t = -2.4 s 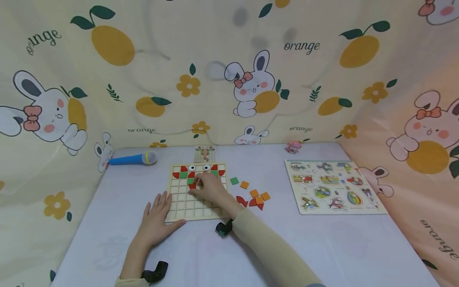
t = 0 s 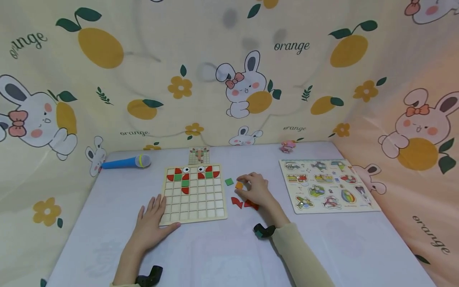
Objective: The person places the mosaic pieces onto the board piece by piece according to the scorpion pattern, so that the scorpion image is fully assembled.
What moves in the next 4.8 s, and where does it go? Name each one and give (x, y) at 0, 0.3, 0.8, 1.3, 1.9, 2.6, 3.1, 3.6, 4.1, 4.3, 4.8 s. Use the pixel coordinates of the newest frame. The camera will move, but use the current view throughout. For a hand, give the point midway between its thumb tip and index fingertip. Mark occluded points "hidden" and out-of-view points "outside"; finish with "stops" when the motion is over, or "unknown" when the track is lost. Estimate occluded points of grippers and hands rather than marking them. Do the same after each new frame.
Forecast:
green square tile: (229, 182) (229, 182) (229, 180) (202, 183) stops
right hand: (240, 185) (234, 182) (234, 180) (208, 183) (207, 182) (216, 179) (247, 190) (238, 202) (236, 193) (234, 196) (234, 198)

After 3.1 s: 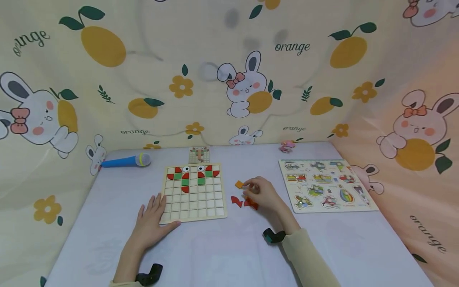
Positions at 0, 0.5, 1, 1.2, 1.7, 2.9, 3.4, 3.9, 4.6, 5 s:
red quarter-circle tile: (235, 200) (234, 200) (231, 196) (230, 195) (230, 196) (207, 187) (201, 187) stops
right hand: (247, 190) (238, 201) (236, 192) (233, 196) (234, 197) (208, 189) (203, 187) (204, 187) (246, 182) (244, 183)

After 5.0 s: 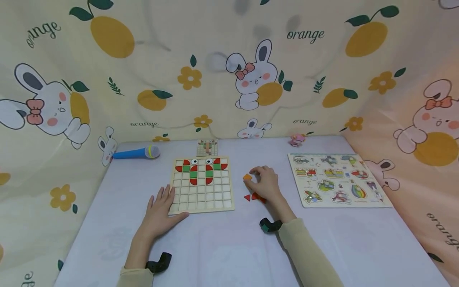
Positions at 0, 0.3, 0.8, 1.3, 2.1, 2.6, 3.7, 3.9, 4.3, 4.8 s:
orange square tile: (247, 177) (249, 175) (249, 174) (250, 174) (210, 168) (203, 168) stops
right hand: (252, 177) (253, 176) (254, 175) (253, 175) (215, 169) (206, 167) (218, 162) (243, 166) (263, 181) (259, 184)

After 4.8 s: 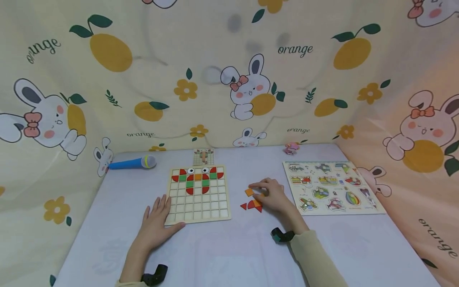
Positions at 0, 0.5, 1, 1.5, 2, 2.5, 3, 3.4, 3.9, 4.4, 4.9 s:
orange square tile: (249, 192) (249, 191) (245, 184) (204, 181) (198, 183) stops
orange square tile: (262, 197) (262, 197) (262, 197) (262, 197) (262, 197) (262, 197) (262, 197) (262, 197) (263, 198) (254, 191) (208, 186)
right hand: (255, 191) (254, 192) (250, 184) (209, 181) (203, 182) (203, 182) (232, 179) (264, 192) (266, 198) (256, 192) (212, 187)

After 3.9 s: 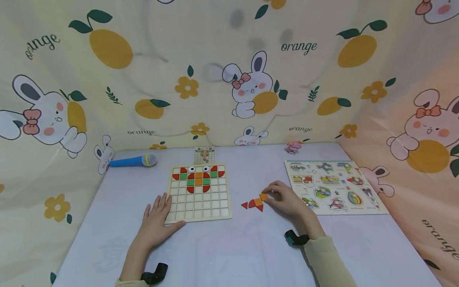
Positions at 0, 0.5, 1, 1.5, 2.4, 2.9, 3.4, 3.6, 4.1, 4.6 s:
orange square tile: (264, 197) (255, 190) (209, 185) (199, 186) stops
right hand: (267, 197) (258, 191) (212, 186) (202, 186) (202, 189) (202, 189) (233, 182) (254, 188) (260, 198) (261, 198)

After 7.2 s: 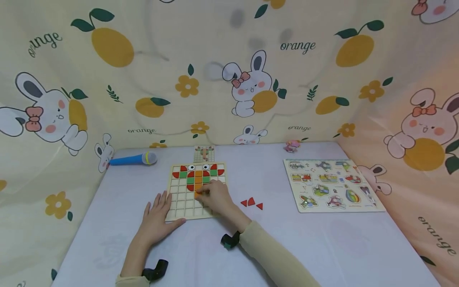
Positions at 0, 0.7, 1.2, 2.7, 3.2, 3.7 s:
red quarter-circle tile: (251, 202) (251, 202) (251, 202) (242, 191) (199, 200) (198, 202)
right hand: (200, 194) (248, 187) (256, 203) (246, 192) (204, 201) (202, 203)

